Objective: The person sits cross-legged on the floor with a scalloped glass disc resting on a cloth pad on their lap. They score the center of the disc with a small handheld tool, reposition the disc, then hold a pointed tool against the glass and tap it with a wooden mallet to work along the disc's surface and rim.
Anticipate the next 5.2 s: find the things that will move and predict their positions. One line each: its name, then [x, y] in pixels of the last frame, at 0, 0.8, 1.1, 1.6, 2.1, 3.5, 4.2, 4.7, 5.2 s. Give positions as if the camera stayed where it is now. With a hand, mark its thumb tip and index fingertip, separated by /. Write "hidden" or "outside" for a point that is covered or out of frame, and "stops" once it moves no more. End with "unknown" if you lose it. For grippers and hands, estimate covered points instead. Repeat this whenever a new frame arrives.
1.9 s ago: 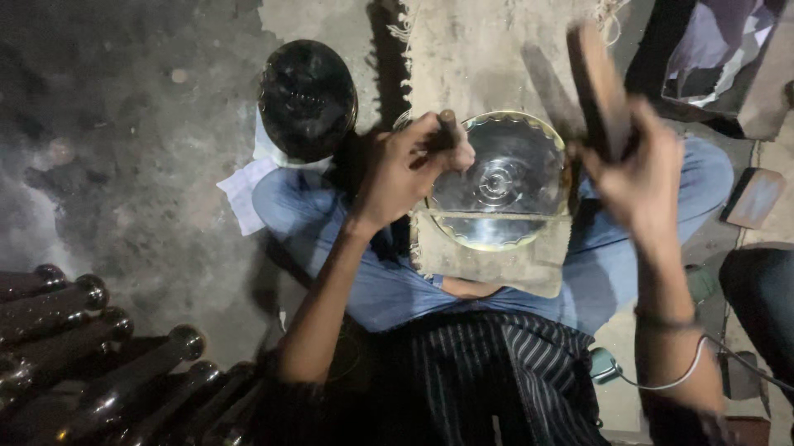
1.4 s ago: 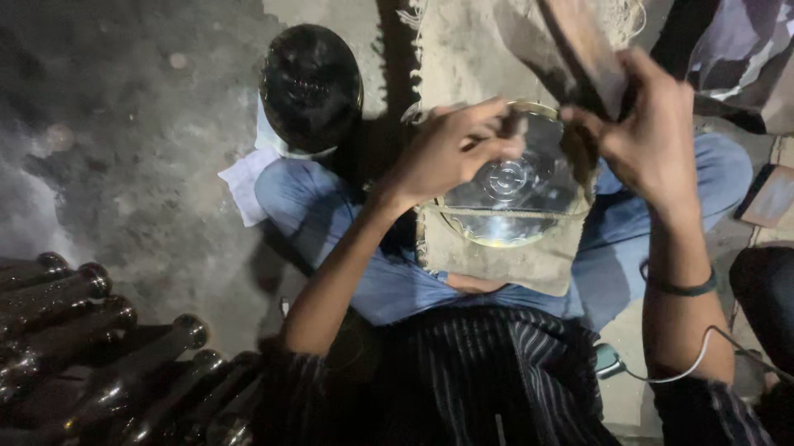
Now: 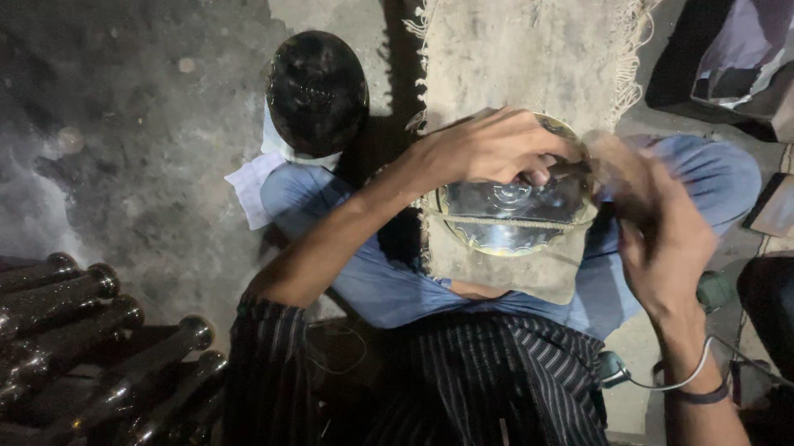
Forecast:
shiny scalloped disc with gold rim: [512, 185] [512, 185] [512, 185] [512, 185] [512, 185] [512, 185] [512, 185] [512, 185] [519, 201]
small pointed metal chisel: [564, 167] [541, 138] [522, 138] [522, 144] [523, 144] [529, 145] [539, 151] [483, 166] [410, 202]
wooden mallet bar: [627, 180] [680, 109] [601, 131] [608, 133] [643, 85] [724, 191] [692, 123] [678, 128] [694, 170]
left hand: [537, 169]/[571, 155] [526, 169]/[553, 135] [515, 163]/[532, 129] [511, 163]/[535, 136] [499, 166]/[520, 136] [533, 172]/[528, 147] [523, 178]/[534, 145] [503, 181]/[505, 172] [434, 218]/[422, 199]
right hand: [629, 213]/[664, 162] [642, 186]/[646, 117] [631, 164]/[636, 83] [643, 179]/[656, 101] [632, 144]/[644, 64] [664, 192]/[688, 194] [634, 173]/[666, 175] [621, 174]/[639, 179] [627, 191]/[639, 197]

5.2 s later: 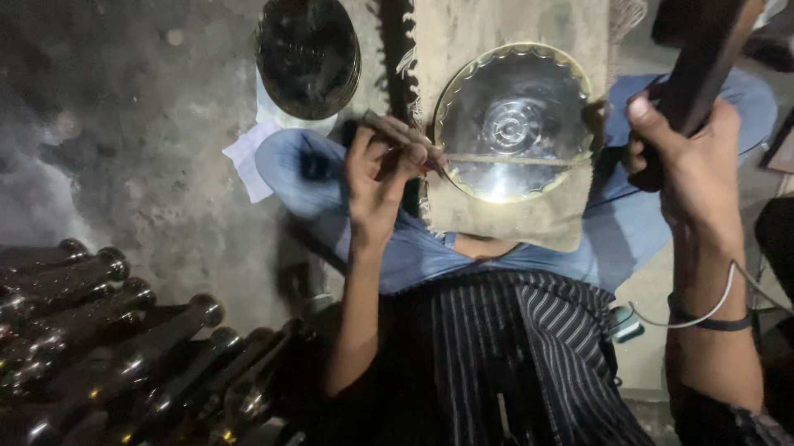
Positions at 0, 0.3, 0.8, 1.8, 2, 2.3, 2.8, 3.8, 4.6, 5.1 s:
small pointed metal chisel: [399, 136] [409, 143] [401, 145] [562, 67] [559, 64] [557, 62] [563, 63] [544, 53] [571, 81] [572, 94]
wooden mallet bar: [701, 74] [679, 80] [639, 50] [716, 64] [713, 10] [674, 15] [676, 16] [650, 10] [738, 58] [635, 127]
left hand: [425, 150]/[412, 133] [429, 159]/[414, 141] [421, 154]/[407, 148] [543, 90]/[569, 45] [542, 91]/[567, 45] [538, 82]/[561, 42] [538, 75]/[569, 37] [520, 85]/[548, 33] [548, 94]/[580, 57] [547, 103]/[581, 71]
right hand: [629, 108]/[642, 115] [614, 138]/[637, 145] [596, 108]/[625, 100] [651, 96]/[677, 95] [645, 81]/[682, 66] [616, 85]/[647, 72] [652, 81]/[687, 62] [666, 61]/outside [656, 135]/[695, 69] [631, 169]/[663, 113]

